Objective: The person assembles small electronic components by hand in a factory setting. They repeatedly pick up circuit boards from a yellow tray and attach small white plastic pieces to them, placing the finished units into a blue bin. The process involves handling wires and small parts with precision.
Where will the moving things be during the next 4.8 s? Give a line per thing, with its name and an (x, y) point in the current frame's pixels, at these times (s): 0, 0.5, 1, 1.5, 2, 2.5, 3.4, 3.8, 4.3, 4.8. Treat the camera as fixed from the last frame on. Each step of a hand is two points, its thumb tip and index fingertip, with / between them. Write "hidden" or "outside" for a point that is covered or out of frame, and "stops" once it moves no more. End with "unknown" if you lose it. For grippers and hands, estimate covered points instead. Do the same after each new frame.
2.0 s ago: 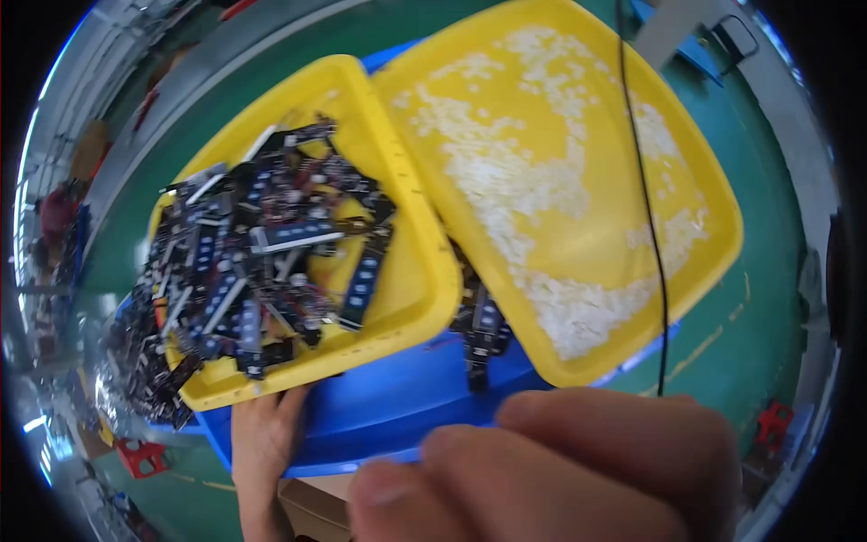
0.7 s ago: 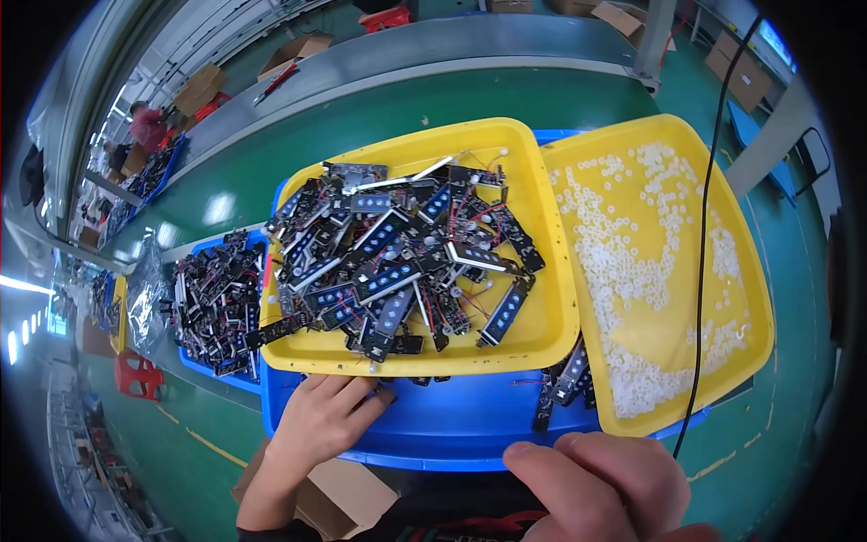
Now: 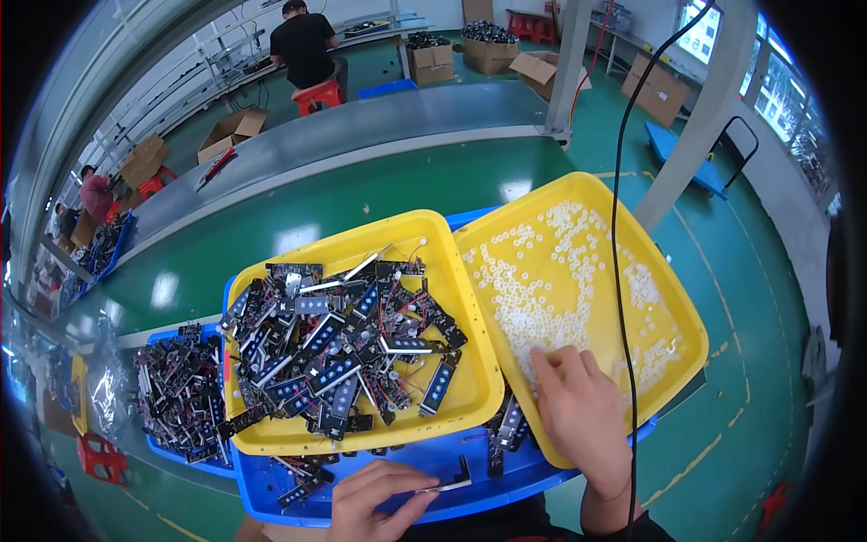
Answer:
black circuit board with wires: (444, 484) (424, 479) (427, 474) (408, 490) (408, 495) (373, 493) (415, 510) (419, 511) (439, 511) (422, 508)
left hand: (429, 492)/(427, 480) (404, 474)/(407, 465) (403, 465)/(406, 443) (362, 475)/(374, 464) (364, 492)/(384, 459) (405, 492)/(381, 449) (448, 496)/(431, 482) (449, 495)/(433, 481) (445, 504)/(442, 477) (450, 492)/(436, 476)
right hand: (551, 392)/(544, 358) (559, 382)/(561, 377) (446, 473)/(444, 462) (447, 479)/(444, 457) (460, 498)/(460, 477) (447, 517)/(446, 508) (462, 482)/(452, 467) (459, 494)/(450, 475) (461, 488)/(474, 459) (456, 486)/(468, 460)

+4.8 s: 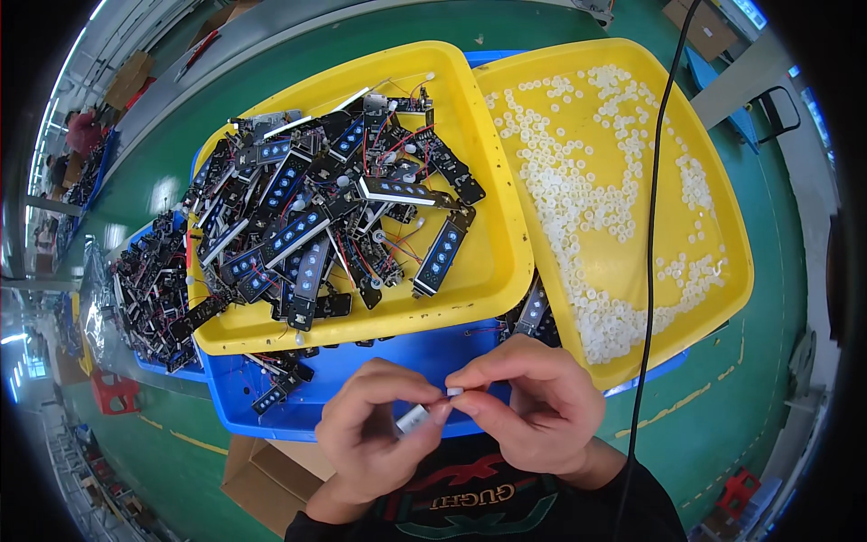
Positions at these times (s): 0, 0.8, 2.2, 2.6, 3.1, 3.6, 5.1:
black circuit board with wires: (413, 419) (400, 411) (409, 404) (424, 410) (330, 126) (340, 172) (340, 172)
black circuit board with wires: hidden hidden hidden hidden hidden (271, 387) (358, 387)
left hand: (447, 408)/(431, 387) (443, 407)/(431, 392) (459, 410)/(443, 393) (449, 405)/(435, 390) (330, 147)/(305, 122) (279, 403)/(255, 387) (382, 404)/(385, 375)
right hand: (455, 403)/(475, 370) (457, 403)/(465, 381) (463, 401)/(464, 380) (477, 403)/(484, 376) (584, 293)/(597, 260) (594, 291)/(599, 275) (439, 390)/(433, 367)

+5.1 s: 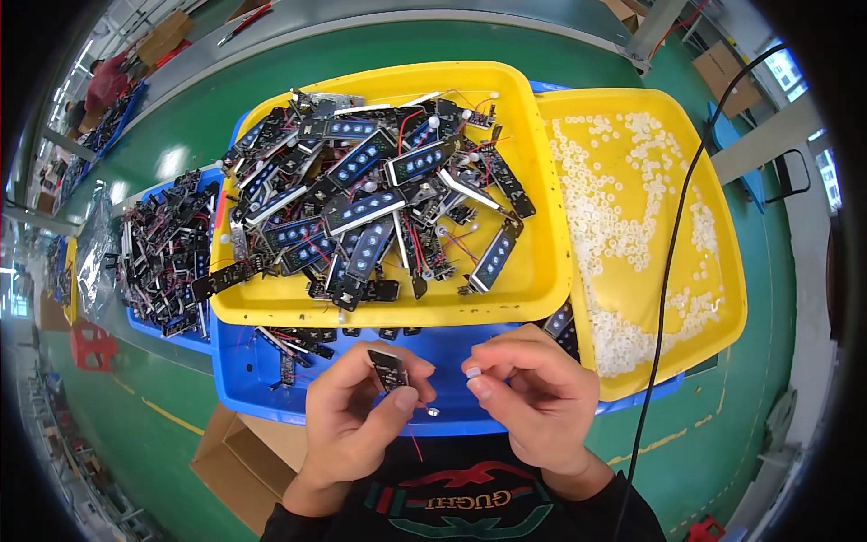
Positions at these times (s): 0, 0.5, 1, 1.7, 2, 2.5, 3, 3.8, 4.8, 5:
black circuit board with wires: (390, 374) (388, 376) (395, 383) (418, 385) (239, 257) hidden hidden hidden hidden hidden
black circuit board with wires: hidden hidden hidden hidden hidden hidden hidden (423, 360) (443, 372) (441, 382)
small white plastic cap: (473, 371) (471, 392) (474, 397) (472, 382) hidden hidden hidden hidden hidden hidden
small white plastic cap: hidden hidden hidden hidden hidden hidden hidden hidden (493, 385) (496, 402)
left hand: (413, 393)/(419, 365) (445, 396)/(429, 371) (452, 393)/(421, 366) (431, 409)/(430, 368) (263, 260)/(240, 232) (430, 379)/(462, 353) (456, 330)/(486, 304) (388, 396)/(375, 349) (457, 408)/(444, 329) (463, 420)/(432, 351)
right hand: (469, 384)/(471, 360) (467, 402)/(465, 374) (463, 406)/(467, 379) (486, 387)/(491, 361) (603, 308)/(620, 281) (600, 310)/(610, 309) (601, 324)/(618, 327) (521, 385)/(527, 367) (491, 400)/(503, 376) (490, 414)/(505, 387)

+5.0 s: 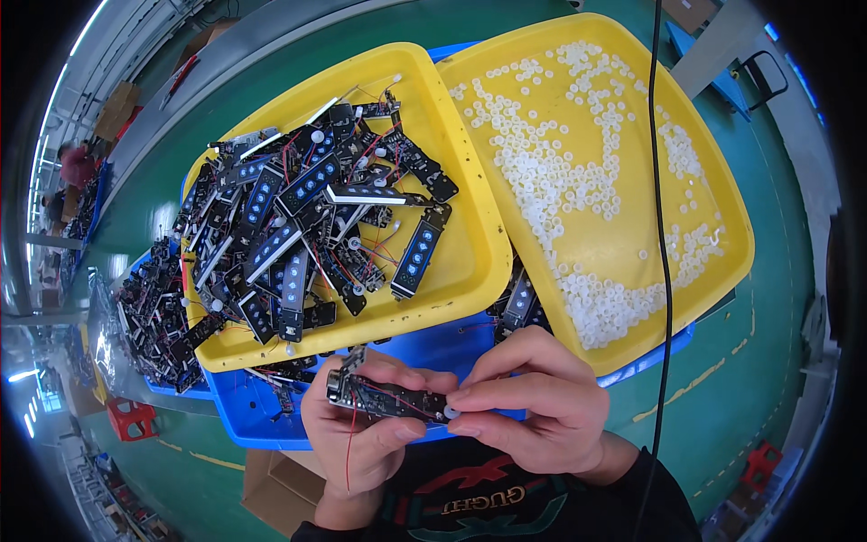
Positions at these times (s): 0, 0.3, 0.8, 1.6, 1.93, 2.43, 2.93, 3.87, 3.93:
yellow tray of circuit boards: (347, 213) (347, 213) (347, 213) (347, 213) (347, 213) (347, 213) (347, 213) (315, 226) (320, 218)
yellow tray of white plastic caps: (599, 190) (599, 190) (599, 190) (599, 190) (599, 190) (599, 190) (621, 181) (656, 184) (672, 188)
black circuit board with wires: (387, 398) (384, 401) (390, 407) (403, 390) (418, 381) (372, 162) hidden hidden hidden
small white plastic cap: (451, 411) (444, 415) (446, 396) (460, 399) (485, 404) hidden hidden hidden hidden
left hand: (414, 434)/(376, 367) (429, 434)/(372, 379) (435, 433)/(370, 393) (450, 412)/(393, 372) (461, 415)/(414, 361) (359, 212)/(352, 145) (310, 415)/(303, 367) (233, 358)/(236, 331) (233, 360)/(234, 334)
right hand: (451, 422)/(453, 395) (445, 425)/(447, 395) (451, 408)/(453, 386) (454, 408)/(458, 387) (471, 404)/(482, 383) (571, 361)/(581, 354) (664, 327)/(693, 286) (716, 295)/(717, 271) (726, 298)/(729, 276)

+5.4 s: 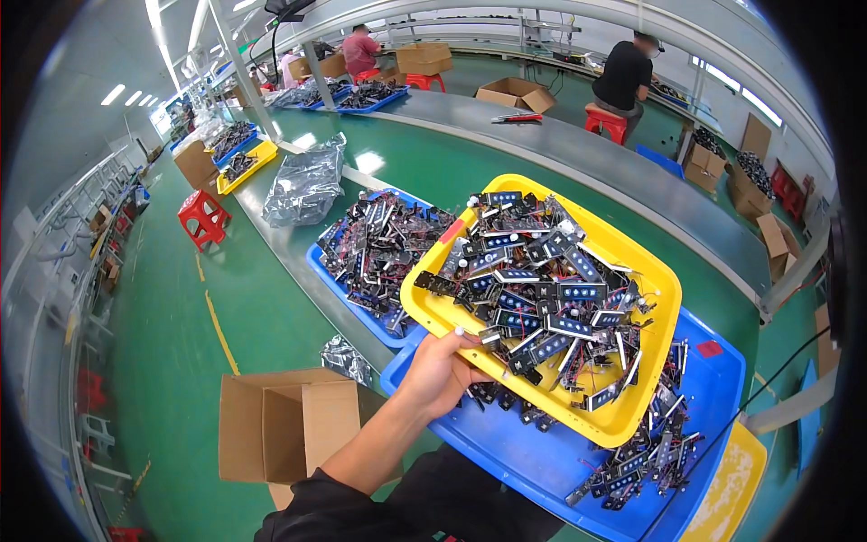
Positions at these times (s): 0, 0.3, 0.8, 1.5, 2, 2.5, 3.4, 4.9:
yellow tray of circuit boards: (545, 305) (541, 299) (526, 288) (501, 242) (540, 254) (556, 263) (580, 311) (589, 341)
heap of black circuit boards: (650, 440) (650, 440) (652, 405) (610, 407) (606, 417) (588, 430) (604, 445) (615, 451)
left hand: (465, 337)/(483, 321) (453, 320)/(477, 315) (383, 290)/(410, 282) (356, 264)/(380, 251) (390, 267)/(410, 252) (424, 276)/(446, 265) (443, 312)/(466, 303) (469, 385)/(479, 390)
right hand: outside outside (622, 430)/(632, 410) (531, 359)/(554, 336) (648, 340)/(666, 334) (610, 377)/(614, 364) (636, 396)/(642, 347) (624, 483)/(668, 451)

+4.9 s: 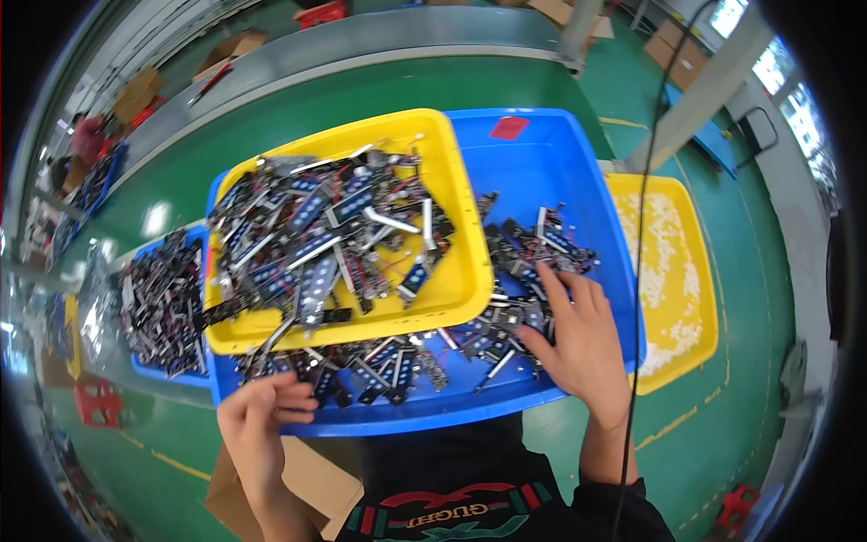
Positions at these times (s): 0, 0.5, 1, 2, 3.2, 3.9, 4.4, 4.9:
yellow tray of white plastic caps: (661, 278) (661, 278) (661, 278) (643, 277) (586, 233) (560, 211) (565, 202) (554, 202)
heap of black circuit boards: (481, 312) (487, 306) (488, 304) (412, 362) (412, 362) (412, 362) (419, 356) (421, 358)
left hand: (265, 382)/(289, 371) (382, 341)/(395, 314) (385, 332)/(400, 304) (483, 435)/(506, 402) (613, 509)/(672, 490) (540, 440)/(573, 413) (507, 379)/(499, 327) (466, 396)/(479, 371)
right hand: (526, 331)/(547, 267) (523, 288)/(537, 247) (488, 352)/(487, 301) (702, 340)/(700, 335) (679, 318)/(674, 297) (683, 269)/(665, 271) (671, 271)/(655, 263) (671, 267)/(661, 254)

